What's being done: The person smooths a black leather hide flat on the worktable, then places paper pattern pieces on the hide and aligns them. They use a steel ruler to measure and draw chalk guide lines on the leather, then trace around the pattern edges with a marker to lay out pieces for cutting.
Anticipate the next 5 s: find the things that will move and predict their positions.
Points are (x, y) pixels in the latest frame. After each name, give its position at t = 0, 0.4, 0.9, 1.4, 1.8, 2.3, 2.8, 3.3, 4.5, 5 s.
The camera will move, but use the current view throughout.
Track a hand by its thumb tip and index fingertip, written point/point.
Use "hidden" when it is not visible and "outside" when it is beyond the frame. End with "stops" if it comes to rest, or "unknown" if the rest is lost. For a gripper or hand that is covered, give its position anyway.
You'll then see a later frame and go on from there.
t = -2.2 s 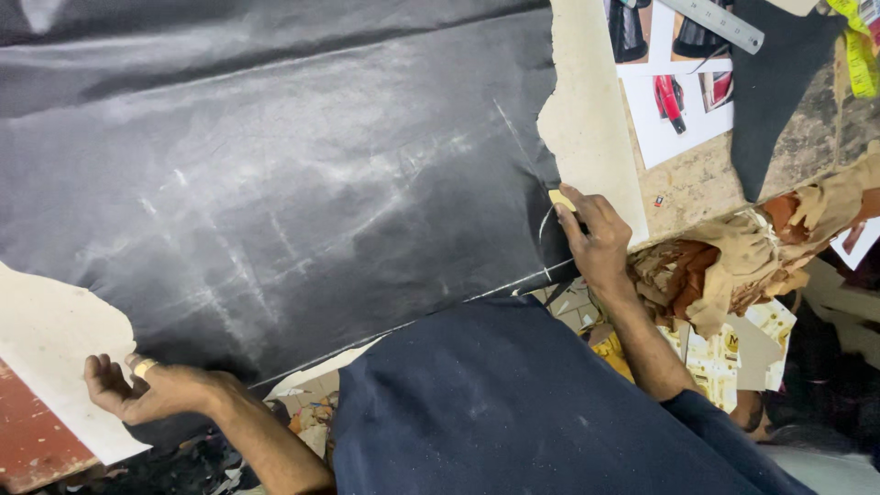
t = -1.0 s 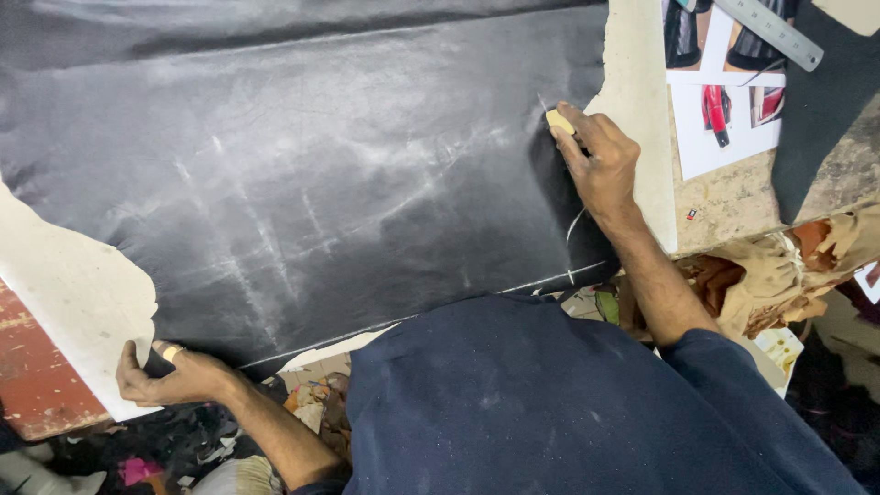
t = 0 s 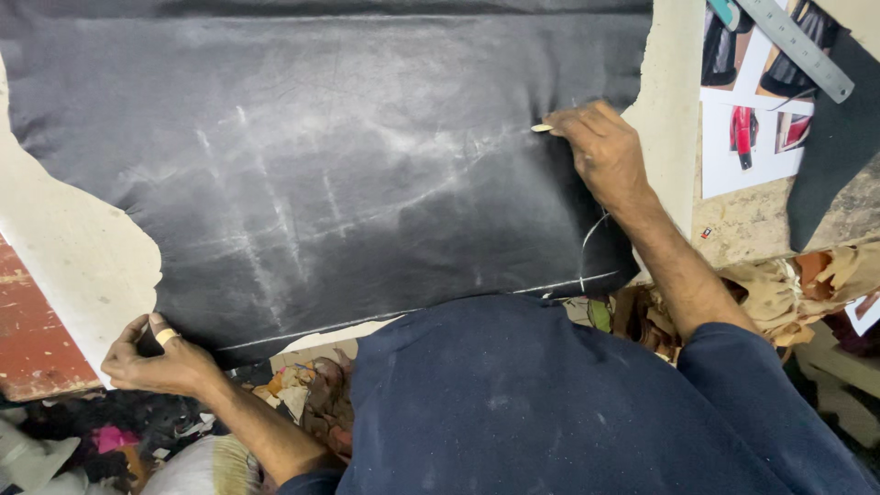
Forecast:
yellow tailor's chalk: (543, 128) (495, 138) (570, 215) (661, 213) (658, 213) (653, 225) (369, 284) (309, 228) (362, 389) (594, 285)
right hand: (562, 124)/(551, 119) (511, 136)/(503, 127) (575, 216)/(577, 204) (659, 213)/(667, 206) (656, 210)/(663, 202) (650, 222)/(669, 203) (370, 292)/(371, 268) (308, 231)/(309, 208) (363, 397)/(366, 374) (596, 294)/(607, 275)

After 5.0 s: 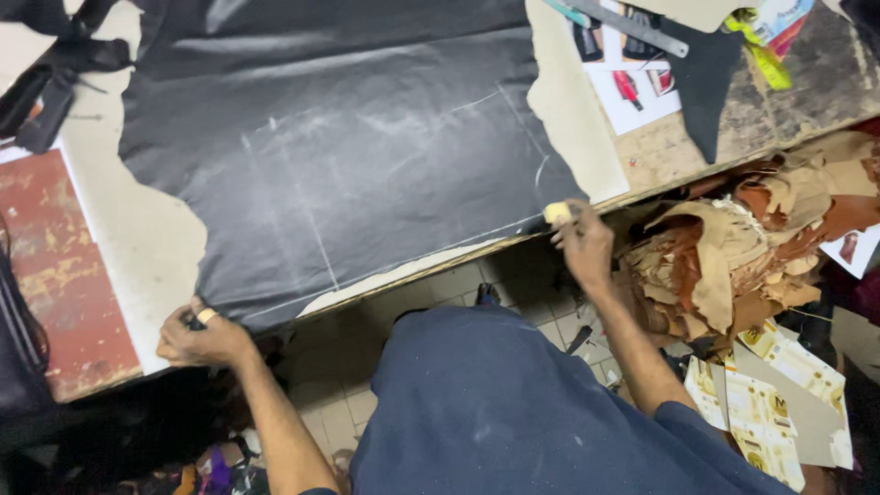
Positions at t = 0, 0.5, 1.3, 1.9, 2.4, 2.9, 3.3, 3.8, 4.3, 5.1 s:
yellow tailor's chalk: (557, 213) (637, 136) stops
long steel ruler: (622, 23) (622, 23) (607, 11) (560, 125) (529, 202) (517, 207) (517, 207) (503, 213) stops
right hand: (562, 222)/(565, 203) (646, 138)/(648, 124) (644, 45)/(646, 18) unknown

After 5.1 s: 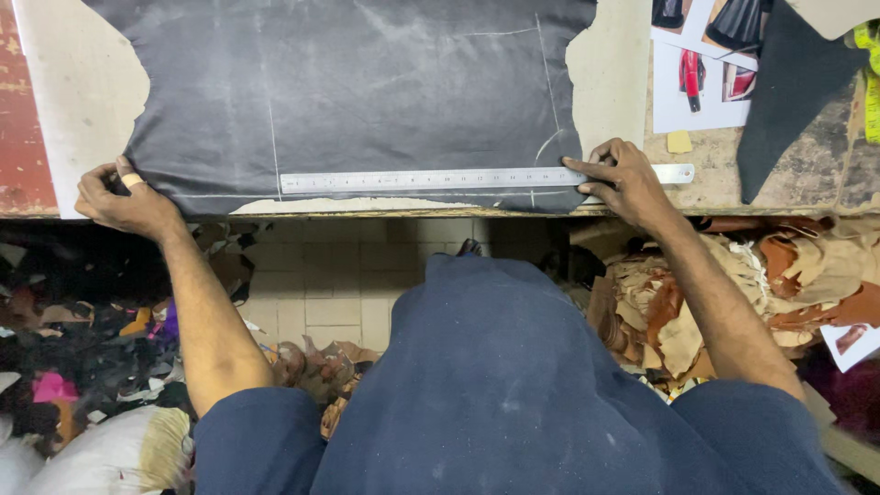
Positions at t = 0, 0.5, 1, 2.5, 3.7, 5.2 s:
left hand: (116, 154)/(111, 167) (117, 151)/(112, 166) (116, 154)/(113, 168) (117, 153)/(112, 168) (116, 152)/(108, 165) (173, 172)/(163, 158)
right hand: (580, 196)/(564, 165) (581, 196)/(565, 165) (579, 196)/(564, 167) (581, 195)/(567, 163) (578, 194)/(565, 163) (543, 190)/(526, 167)

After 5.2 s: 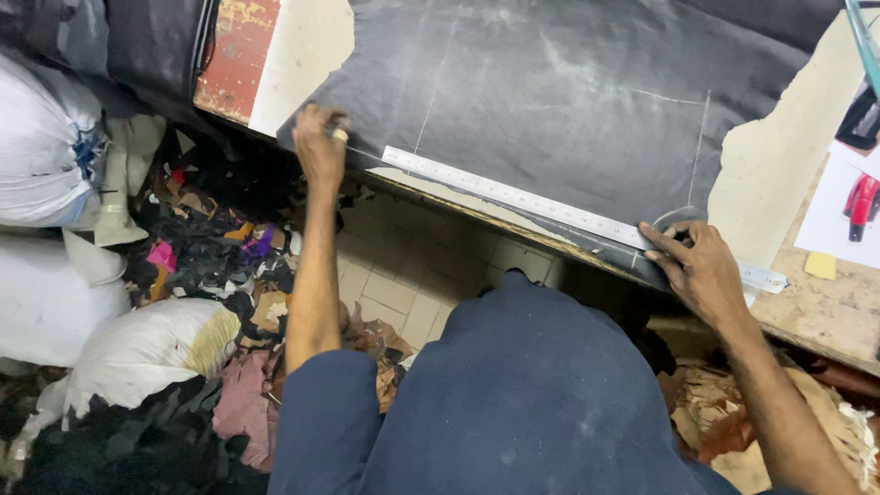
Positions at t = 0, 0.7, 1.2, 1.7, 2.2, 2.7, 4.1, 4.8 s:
yellow tailor's chalk: (821, 265) (821, 265) (821, 265) (821, 265) (821, 265) (821, 265) (815, 268) (629, 79)
long steel ruler: (577, 217) (578, 214) (576, 214) (569, 218) (565, 219) (570, 220) outside outside
left hand: (340, 121)/(338, 108) (389, 155)/(382, 141) (390, 155)/(383, 140) (361, 142)/(357, 110) (388, 151)/(360, 111) (387, 153)/(360, 114) (357, 137)/(360, 113) (396, 164)/(377, 149)
right hand: (648, 255)/(640, 227) (678, 276)/(674, 245) (686, 276)/(683, 252) (687, 273)/(689, 248) (686, 275)/(697, 247) (684, 276)/(696, 247) (803, 277)/(836, 274) (644, 89)/(633, 73)

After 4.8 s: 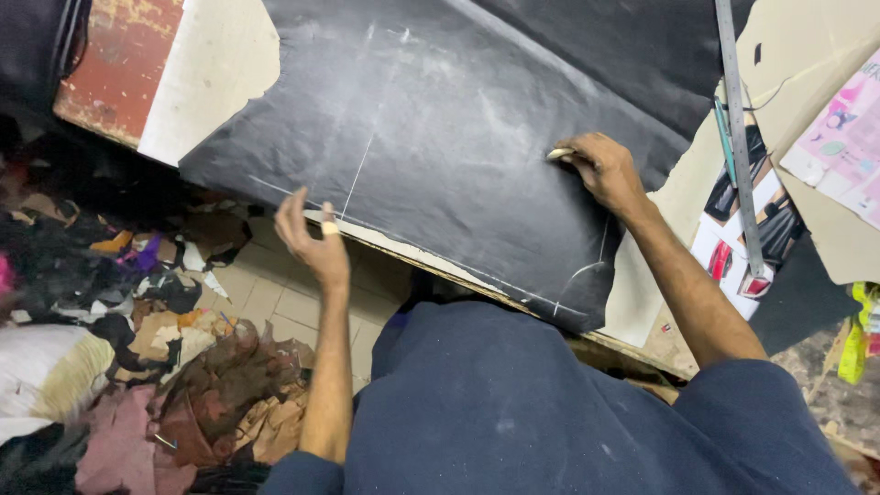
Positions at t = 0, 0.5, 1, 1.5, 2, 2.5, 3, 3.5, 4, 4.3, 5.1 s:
yellow tailor's chalk: (560, 154) (559, 153) (552, 155) (506, 159) (451, 151) (396, 136) (339, 116) (522, 219) (668, 288) stops
left hand: (327, 207)/(306, 190) (486, 258)/(418, 243) (486, 256)/(422, 245) (488, 256)/(423, 245) (489, 256)/(425, 243) (488, 265)/(430, 243) (488, 279)/(432, 246) unknown
right hand: (568, 157)/(560, 143) (565, 155)/(553, 145) (562, 155)/(545, 143) (510, 161)/(503, 148) (456, 156)/(451, 140) (401, 142)/(395, 125) (336, 120)/(333, 104) (527, 228)/(527, 208) (663, 297)/(676, 279) (658, 300)/(672, 277) (657, 298)/(665, 275)

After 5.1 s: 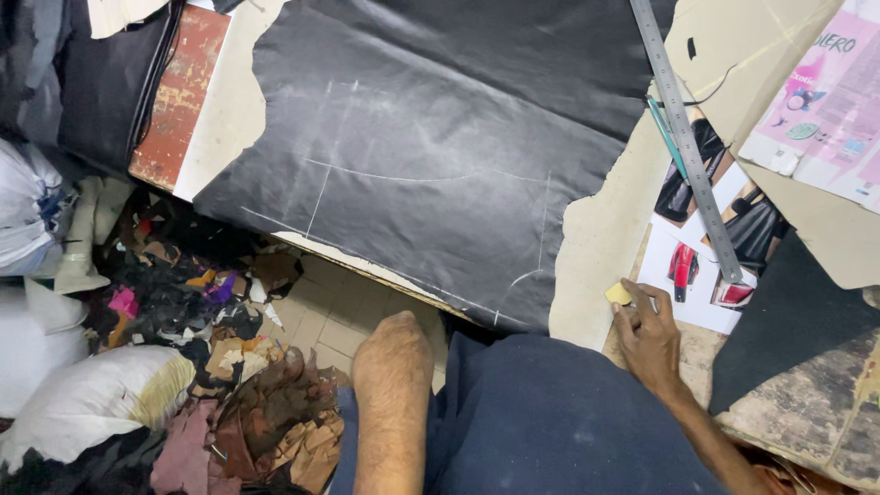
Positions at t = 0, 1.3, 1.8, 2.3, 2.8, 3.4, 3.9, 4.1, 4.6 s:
cardboard pattern piece with pink Solero print on one side: (822, 110) (822, 110) (822, 110) outside outside outside outside (782, 195) (741, 163)
right hand: (615, 309)/(623, 283) (609, 310)/(624, 281) (863, 207)/(879, 198) outside outside outside outside outside (869, 287)/(869, 269)

